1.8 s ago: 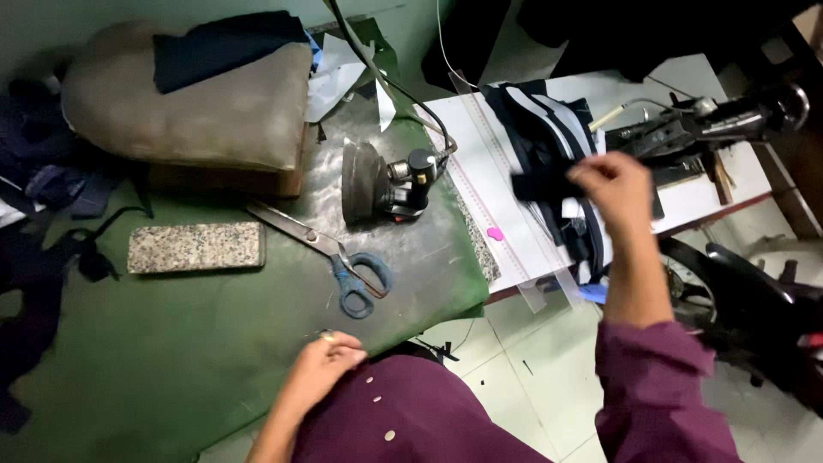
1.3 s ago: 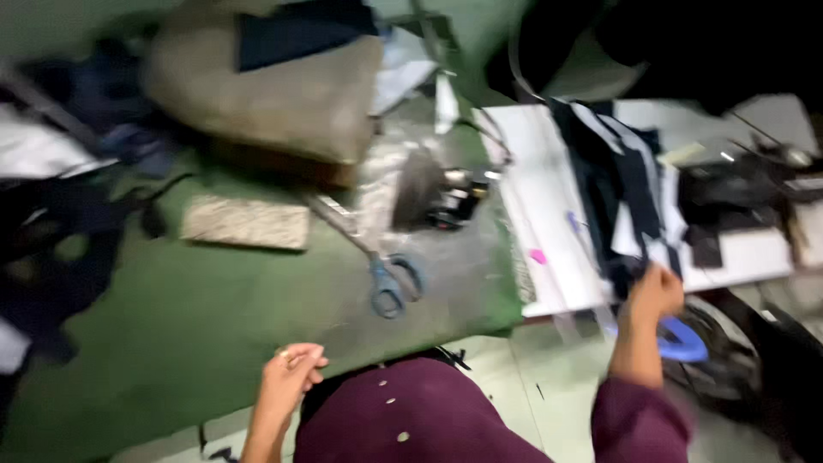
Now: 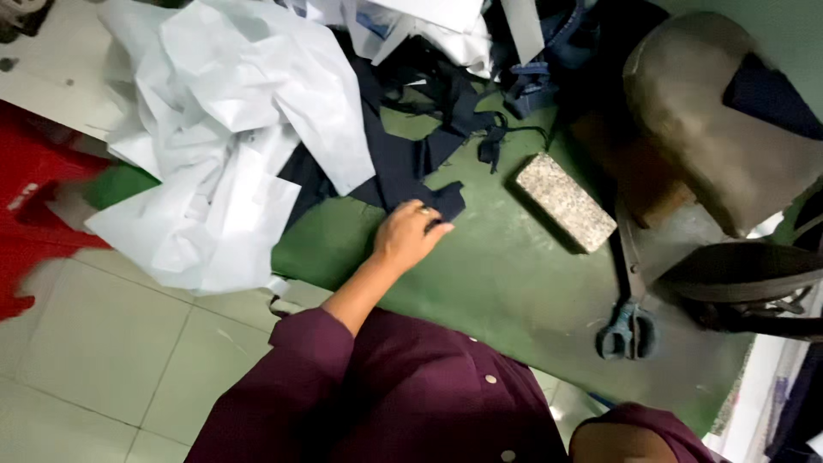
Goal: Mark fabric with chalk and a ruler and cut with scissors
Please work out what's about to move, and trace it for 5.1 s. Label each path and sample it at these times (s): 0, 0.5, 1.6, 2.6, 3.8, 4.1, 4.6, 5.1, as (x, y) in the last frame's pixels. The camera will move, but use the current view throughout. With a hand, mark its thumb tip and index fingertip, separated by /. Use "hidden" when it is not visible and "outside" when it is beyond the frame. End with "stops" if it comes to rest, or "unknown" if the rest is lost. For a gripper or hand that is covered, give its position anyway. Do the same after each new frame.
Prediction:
L-shaped navy fabric piece: (424, 195) (425, 188) (490, 280) (502, 259) (502, 274) (510, 264) (601, 244) (595, 246)
large navy fabric piece: (366, 154) (357, 174) (385, 187) (385, 187) (385, 187) (371, 179) (396, 246) (409, 256)
left hand: (446, 227)/(438, 218) (447, 206)/(436, 214) (452, 270)/(445, 251) (450, 332)/(437, 325) (411, 246)/(411, 244) (433, 236)/(428, 213) (572, 297)/(574, 290) (379, 244)/(383, 239)

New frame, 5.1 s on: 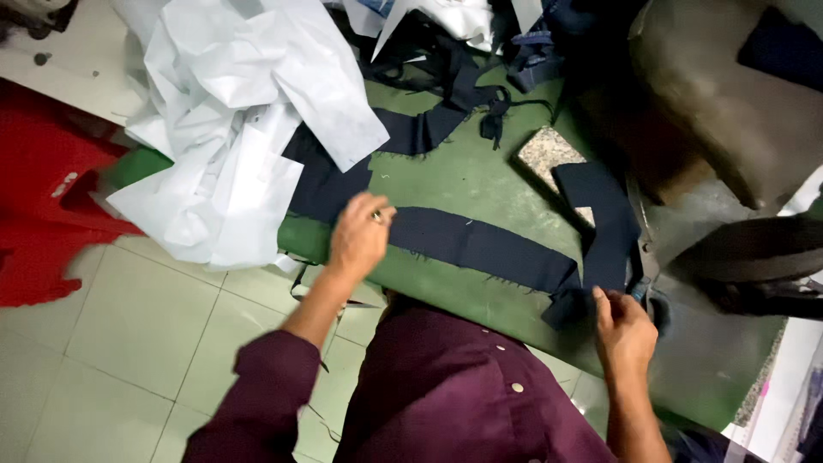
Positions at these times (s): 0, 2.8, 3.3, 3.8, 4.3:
large navy fabric piece: (418, 231) (454, 190) (480, 207) (494, 222) (486, 246)
left hand: (387, 218)/(392, 215) (546, 29)/(543, 32) (495, 117)/(492, 115) (441, 283)/(438, 288) (484, 321)/(494, 327)
right hand: (593, 292)/(605, 299) (467, 338)/(470, 348) (472, 338)/(472, 339) (496, 320)/(495, 317) (516, 426)/(543, 436)

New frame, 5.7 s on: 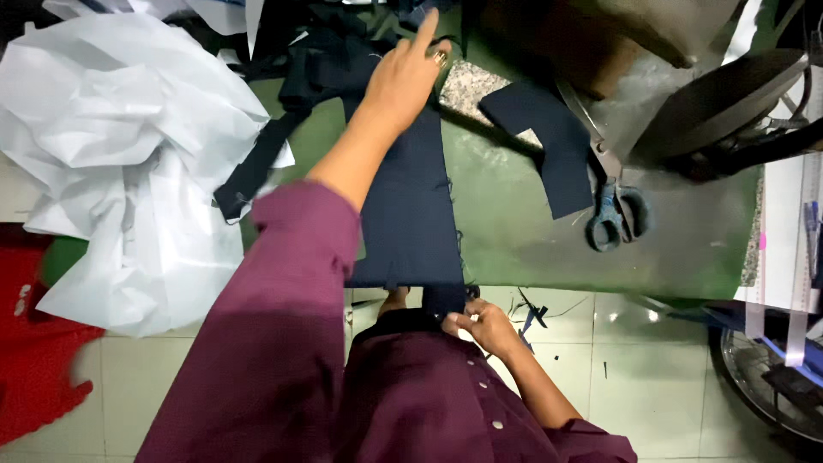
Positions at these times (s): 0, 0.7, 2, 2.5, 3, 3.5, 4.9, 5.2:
large navy fabric piece: (405, 186) (391, 150) (398, 132) stops
clear plastic ruler: (759, 251) (759, 251) (759, 251) (759, 251) (759, 251) (759, 251) (432, 248) (424, 254)
pink tailor's chalk: (763, 240) (763, 240) (763, 240) (763, 240) (763, 240) (752, 233) (468, 232) (469, 240)
left hand: (414, 75)/(438, 54) (388, 152)/(378, 111) (430, 236)/(425, 189) (390, 205)/(376, 166) (457, 216)/(447, 174) (578, 283)/(571, 250) (361, 275)/(341, 264) (365, 261)/(342, 252)
right hand: (449, 321)/(462, 321) (385, 202)/(394, 158) (484, 134)/(509, 71) (401, 184)/(411, 145) (479, 257)/(507, 224) (745, 228)/(767, 239) (459, 240)/(460, 231) (462, 242)/(465, 235)

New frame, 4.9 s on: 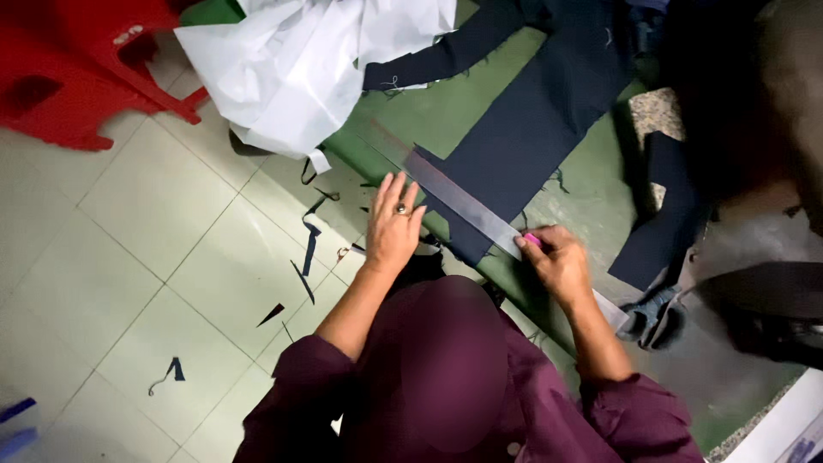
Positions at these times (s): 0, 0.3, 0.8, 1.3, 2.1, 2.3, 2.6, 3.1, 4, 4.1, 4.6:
clear plastic ruler: (495, 228) (485, 228) (490, 228) (485, 222) (446, 197) (447, 198) (448, 196) (471, 213) stops
pink tailor's chalk: (531, 239) (528, 244) (540, 256) (544, 244) (401, 144) (396, 142) (477, 193) (493, 258) (499, 256) (500, 256) (614, 276)
left hand: (423, 205)/(415, 184) (434, 197)/(422, 177) (445, 201)/(418, 171) (453, 207)/(444, 194) (469, 221)/(445, 196) (469, 221)/(445, 198) (468, 214)/(439, 187) (470, 214)/(440, 186) (470, 213)/(443, 185) (470, 213)/(443, 185) (478, 224)/(443, 185)
right hand: (518, 240)/(524, 235) (520, 243)/(526, 240) (531, 256)/(535, 251) (544, 246)/(545, 235) (420, 154)/(418, 146) (417, 151)/(415, 141) (498, 204)/(504, 198) (509, 266)/(515, 264) (510, 263)/(517, 260) (509, 263)/(517, 260) (620, 286)/(629, 285)

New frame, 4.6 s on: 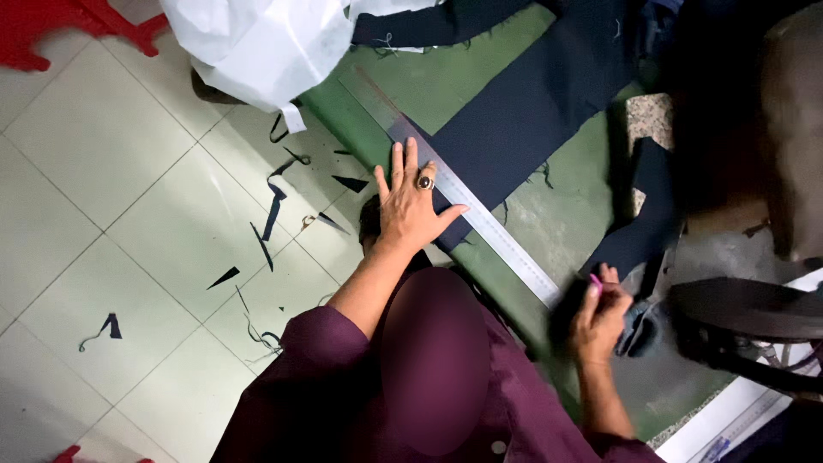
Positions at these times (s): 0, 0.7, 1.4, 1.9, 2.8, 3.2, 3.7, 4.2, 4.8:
clear plastic ruler: (460, 195) (442, 180) (445, 178) (446, 183) (473, 208) (468, 207) (466, 206) (480, 226) outside
pink tailor's chalk: (594, 280) (453, 161) (474, 191) (489, 213) (391, 140) (437, 182) (491, 232) (541, 241) outside
left hand: (462, 211)/(431, 165) (460, 213)/(432, 165) (461, 211)/(432, 161) (438, 187)/(425, 167) (405, 128)/(397, 124) (401, 123)/(396, 119) (402, 126)/(399, 123) (427, 117)/(416, 98) (491, 215)/(482, 163)
right hand: (592, 288)/(600, 289) (452, 166)/(458, 160) (426, 143)/(426, 136) (487, 225)/(489, 216) (393, 151)/(392, 146) (393, 145)/(394, 144) (490, 240)/(492, 238) (539, 242)/(547, 249) outside

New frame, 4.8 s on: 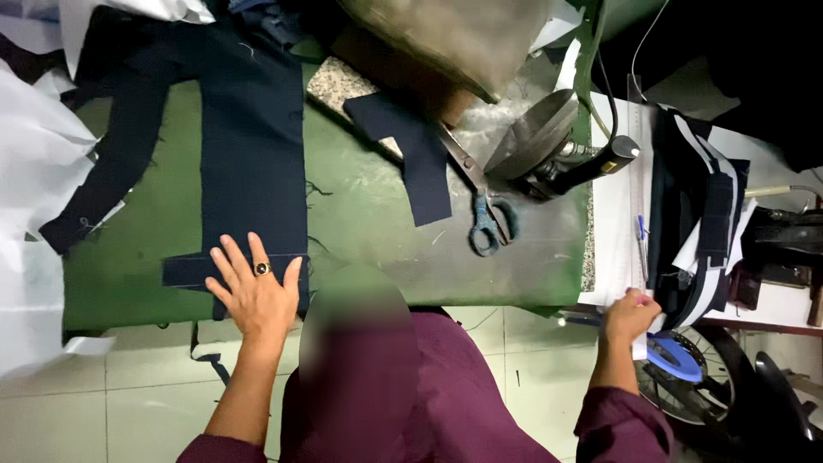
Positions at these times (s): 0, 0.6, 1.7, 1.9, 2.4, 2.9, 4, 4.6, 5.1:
clear plastic ruler: (604, 320) (594, 229) hidden hidden hidden hidden hidden hidden hidden
pink tailor's chalk: (642, 298) (597, 253) hidden hidden hidden hidden hidden hidden hidden
blue-handled scissors: (477, 189) (477, 189) (480, 280) (443, 279) (393, 275) (361, 279) (303, 276) (382, 325) (444, 285)
navy fabric offcut: hidden hidden hidden hidden hidden hidden (223, 305) outside hidden
left hand: (300, 264)/(252, 238) (296, 286)/(265, 272) (302, 310)/(292, 307) (299, 311)/(297, 310) (280, 317)/(286, 324) (285, 312)/(288, 315) (288, 308)/(288, 312) outside unknown
right hand: (634, 289)/(636, 299) (605, 245)/(607, 248) (528, 309)/(520, 300) (490, 298)/(478, 288) (433, 291)/(416, 279) (398, 296)/(393, 290) (338, 290)/(333, 286) (418, 346)/(407, 328) (481, 308)/(481, 301)

